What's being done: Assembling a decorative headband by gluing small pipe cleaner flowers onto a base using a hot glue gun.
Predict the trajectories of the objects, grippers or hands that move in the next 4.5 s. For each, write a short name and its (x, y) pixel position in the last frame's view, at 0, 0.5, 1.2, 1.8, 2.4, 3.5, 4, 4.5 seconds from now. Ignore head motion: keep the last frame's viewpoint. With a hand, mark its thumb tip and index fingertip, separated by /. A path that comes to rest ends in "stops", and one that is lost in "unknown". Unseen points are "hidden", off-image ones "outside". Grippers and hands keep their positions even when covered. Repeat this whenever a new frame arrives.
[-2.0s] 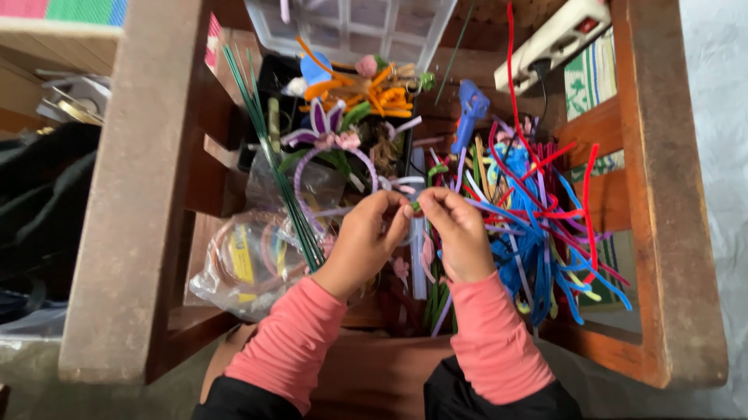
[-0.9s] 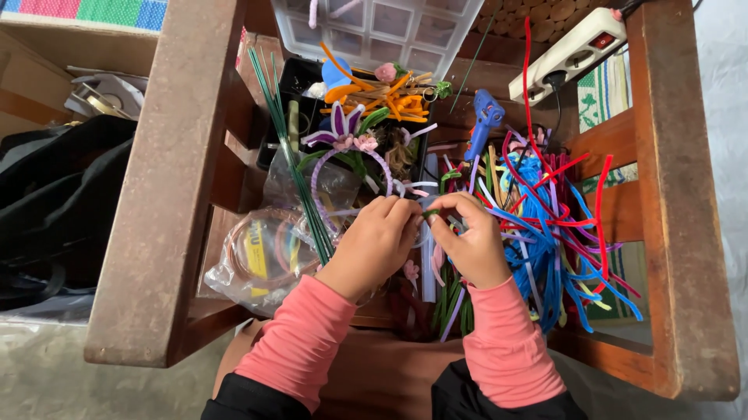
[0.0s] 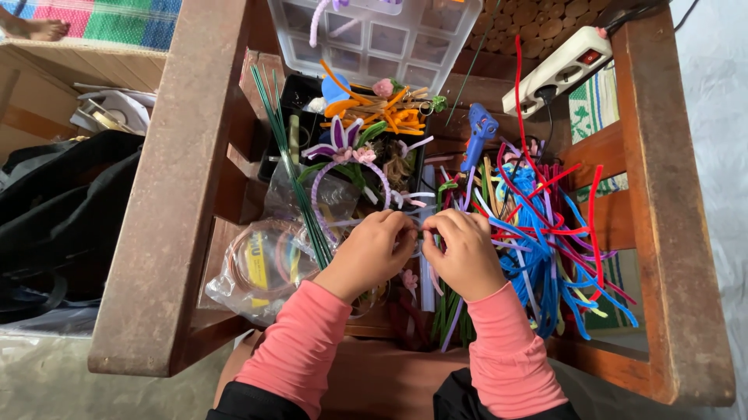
small green pipe cleaner leaf: (421, 229) (421, 226) (427, 224) (432, 224) (435, 225) (427, 224) (425, 230) (425, 231)
left hand: (411, 235)/(410, 232) (410, 223)/(412, 223) (417, 222)/(418, 226) (424, 223)/(423, 225) (429, 225)/(427, 227) (424, 231)/(426, 221) (419, 231)/(422, 225) (417, 228)/(416, 225)
right hand: (428, 231)/(424, 229) (428, 228)/(425, 222) (434, 222)/(430, 217) (439, 217)/(433, 211) (443, 218)/(436, 214) (432, 225)/(422, 224) (431, 228)/(421, 232) (431, 232)/(424, 232)

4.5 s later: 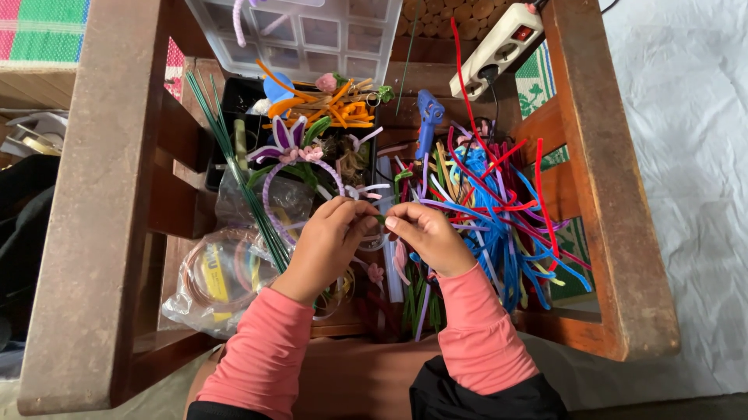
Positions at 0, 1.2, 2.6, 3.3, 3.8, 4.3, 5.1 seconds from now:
left hand: (372, 216)/(371, 213) (370, 219)/(370, 214) (365, 213)/(365, 211) (381, 213)/(381, 211) (383, 222)/(381, 217) (381, 224)/(379, 222) (379, 226)/(379, 228)

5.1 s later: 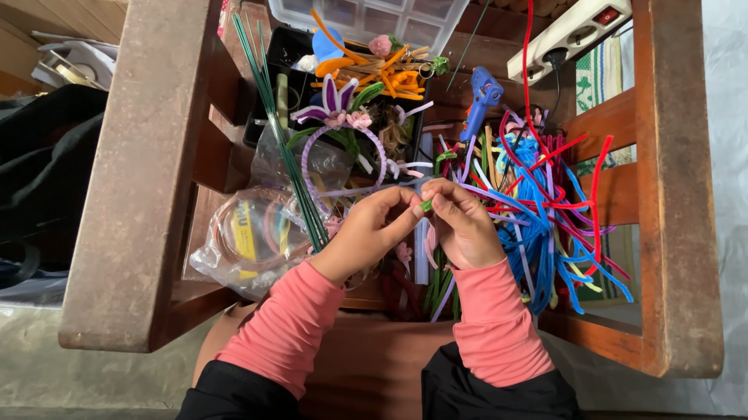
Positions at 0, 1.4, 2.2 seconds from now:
left hand: (420, 207)/(419, 209) (409, 203)/(408, 194) (396, 198)/(396, 199)

